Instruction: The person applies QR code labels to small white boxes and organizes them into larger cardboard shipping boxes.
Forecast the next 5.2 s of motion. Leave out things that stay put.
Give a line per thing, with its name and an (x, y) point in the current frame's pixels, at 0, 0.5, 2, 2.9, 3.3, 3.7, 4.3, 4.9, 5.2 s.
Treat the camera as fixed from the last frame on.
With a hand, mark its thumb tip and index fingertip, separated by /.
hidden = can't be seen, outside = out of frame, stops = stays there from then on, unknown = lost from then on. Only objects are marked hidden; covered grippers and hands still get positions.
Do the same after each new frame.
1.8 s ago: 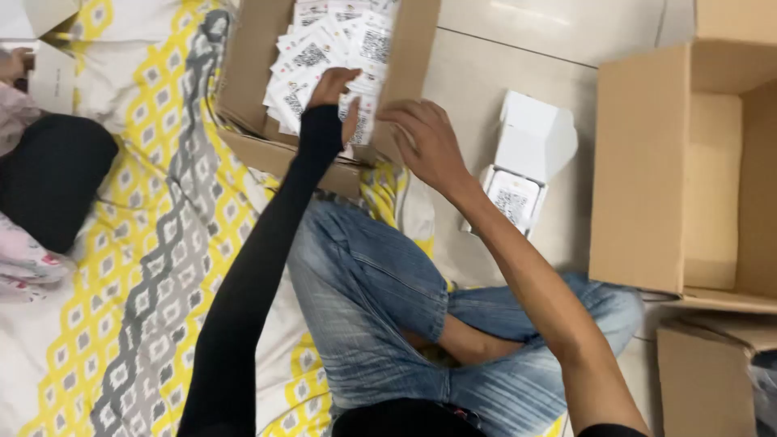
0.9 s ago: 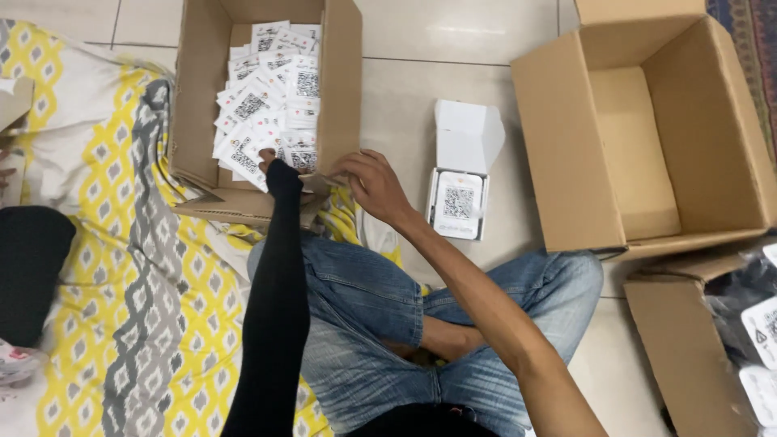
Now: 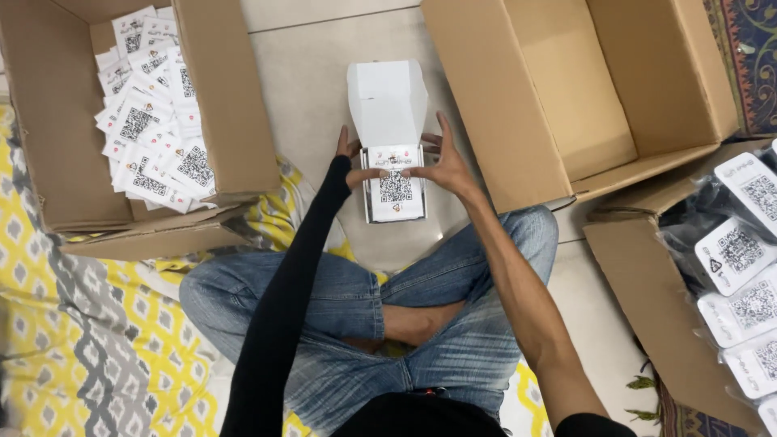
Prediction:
small white product box: (392, 164) (402, 185) (403, 196) (398, 211) (395, 214) (393, 222) (382, 210) stops
white QR code card: (395, 183) (401, 206) hidden hidden hidden hidden hidden hidden hidden
left hand: (383, 173)/(343, 127) (383, 191)/(370, 145) (394, 216)/(381, 162) (385, 214)/(376, 180) (356, 228)/(377, 202) (383, 266)/(368, 231) (370, 245)/(368, 232) stops
right hand: (405, 174)/(446, 115) (417, 190)/(420, 147) (427, 221)/(426, 162) (416, 223)/(412, 180) (432, 193)/(397, 175) (421, 258)/(422, 213) (410, 246)/(416, 222) (410, 251)/(421, 219) (412, 252)/(420, 225)

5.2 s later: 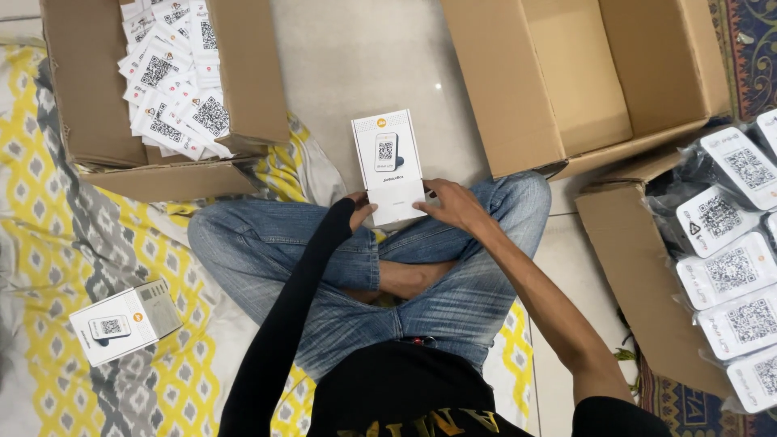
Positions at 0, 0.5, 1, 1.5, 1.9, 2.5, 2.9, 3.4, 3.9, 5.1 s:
small white product box: (390, 166) (384, 101) hidden hidden hidden hidden hidden hidden hidden hidden
small white product box: (124, 323) (124, 323) (124, 323) (135, 305) (133, 230) (398, 137) (398, 146) (404, 145) (404, 116) (400, 125)
left hand: (373, 208)/(368, 195) (378, 167)/(370, 115) (265, 181)/(250, 148) (126, 317)/(121, 317) (163, 274)/(136, 254) (380, 166)/(383, 169) (394, 207)/(386, 201) (397, 210)/(402, 188) (400, 129)/(411, 115) (397, 145)/(400, 106)
right hand: (416, 209)/(425, 186) (404, 159)/(393, 108) (275, 179)/(247, 141) (190, 308)/(176, 279) (181, 233)/(173, 173) (416, 154)/(429, 130) (421, 181)/(440, 151) (427, 225)/(429, 219) (404, 187)/(401, 150) (406, 185)/(407, 180)

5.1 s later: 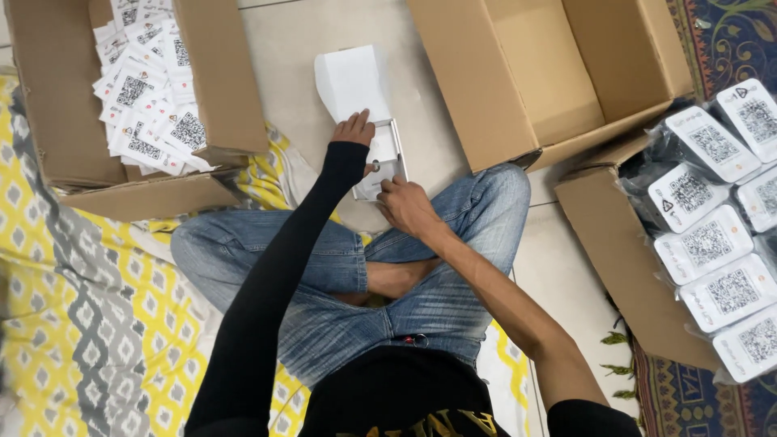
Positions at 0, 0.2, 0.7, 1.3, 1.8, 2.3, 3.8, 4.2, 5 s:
small white product box: (371, 148) (384, 169) (395, 177) (385, 161) (385, 161) (385, 161) (385, 161) (385, 161) (391, 153)
white QR code card: hidden hidden hidden hidden hidden hidden (75, 140) (368, 182) (382, 170)
plastic-wrapped white QR code device: (711, 143) (711, 143) (711, 143) (696, 141) (407, 195) (386, 181) (361, 154) (361, 154) hidden
left hand: (371, 167)/(370, 129) (382, 188)/(388, 136) (423, 191)/(433, 124) (660, 134)/(649, 109) (392, 216)/(387, 204) (385, 220)/(363, 193) (136, 164)/(138, 158) (349, 186)/(350, 181) (379, 133)/(363, 96)
right hand: (380, 207)/(382, 203) (390, 209)/(386, 197) (489, 184)/(495, 158) (726, 162)/(767, 143) (423, 192)/(429, 150) (407, 220)/(399, 189) (175, 145)/(155, 109) (393, 188)/(391, 187) (403, 145)/(425, 104)

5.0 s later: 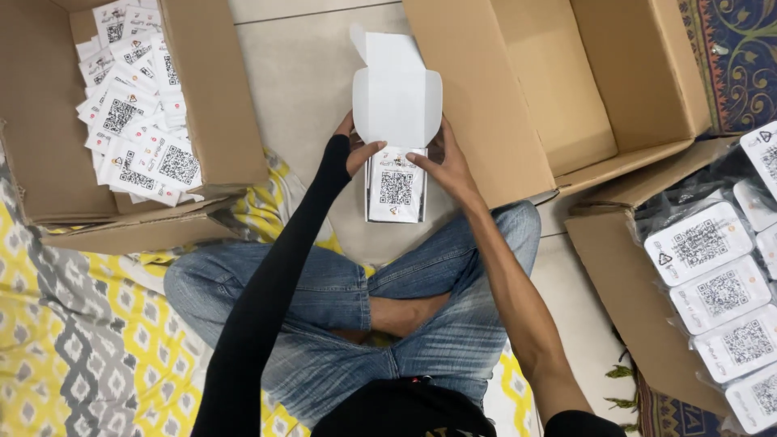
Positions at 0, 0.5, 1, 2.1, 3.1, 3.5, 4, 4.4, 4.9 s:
small white product box: (396, 164) (379, 152) (385, 175) (392, 197) (389, 174) (386, 96) hidden hidden hidden
small white product box: outside outside outside outside outside outside outside (89, 316) (114, 267)
left hand: (383, 143)/(365, 99) (346, 134)/(334, 104) (369, 170)/(348, 133) (381, 205)/(364, 160) (366, 220)/(358, 196) (382, 180)/(370, 143) (175, 288)/(143, 263) (72, 352)/(60, 351) (162, 308)/(171, 301)
right hand: (409, 156)/(434, 110) (395, 132)/(407, 90) (416, 174)/(399, 131) (410, 215)/(404, 158) (406, 218)/(413, 197) (398, 185)/(389, 145) (167, 265)/(132, 254) (139, 331)/(122, 294) (128, 306)/(99, 223)

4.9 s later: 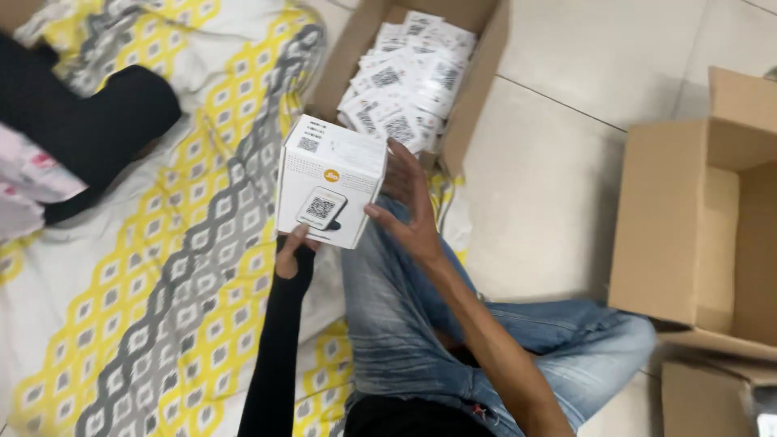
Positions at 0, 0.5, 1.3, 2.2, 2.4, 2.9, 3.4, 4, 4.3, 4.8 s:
small white product box: (330, 182) (526, 241) (521, 245) (542, 223) (563, 230) (538, 229) (530, 247) (534, 235) stops
left hand: (308, 235)/(315, 235) (488, 258)/(486, 256) (492, 261)/(486, 265) (520, 221)/(519, 236) (593, 212)/(594, 194) (528, 248)/(551, 221) (507, 266)/(539, 230) (509, 234)/(526, 208) (640, 297)/(668, 290) (741, 416)/(756, 393)
right hand: (366, 211)/(395, 146) (543, 262)/(552, 247) (552, 259)/(548, 246) (510, 264)/(513, 247) (518, 260)/(515, 243) (513, 289)/(513, 268) (536, 271)/(554, 236) (528, 223)/(538, 185) (702, 307)/(727, 284) outside

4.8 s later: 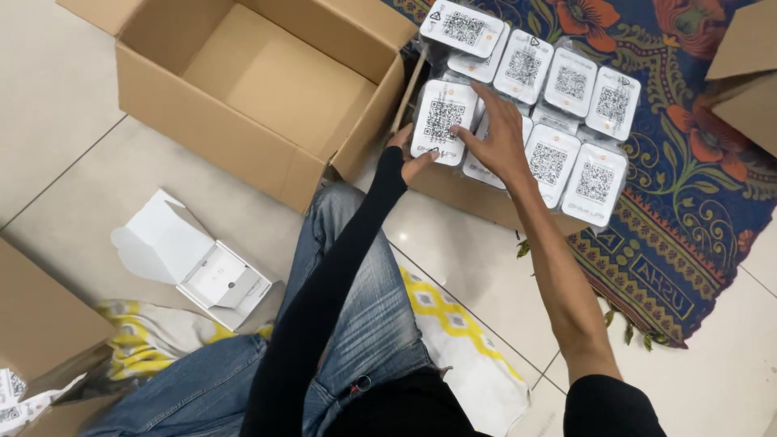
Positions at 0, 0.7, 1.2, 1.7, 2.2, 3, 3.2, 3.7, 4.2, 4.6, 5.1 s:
white QR code card: hidden hidden hidden hidden hidden outside outside (29, 355) outside (109, 306) (218, 265)
plastic-wrapped white QR code device: (443, 121) (280, 359) (311, 386) (250, 313) (219, 274) (218, 272) (219, 273) (222, 264) (222, 264) (222, 264) hidden
left hand: (436, 155)/(428, 126) (265, 358)/(222, 330) (289, 394)/(290, 382) (257, 339)/(219, 321) (245, 305)/(185, 276) (239, 303)/(215, 273) (234, 305)/(207, 278) (20, 355)/outside outside (131, 318)/(134, 308) (205, 278)/(206, 280)
right hand: (452, 129)/(475, 84) (275, 334)/(253, 307) (316, 359)/(315, 362) (269, 313)/(254, 274) (259, 290)/(209, 262) (253, 285)/(233, 276) (247, 281)/(232, 272) (9, 383)/outside outside (124, 296)/(120, 286) (232, 256)/(229, 239)

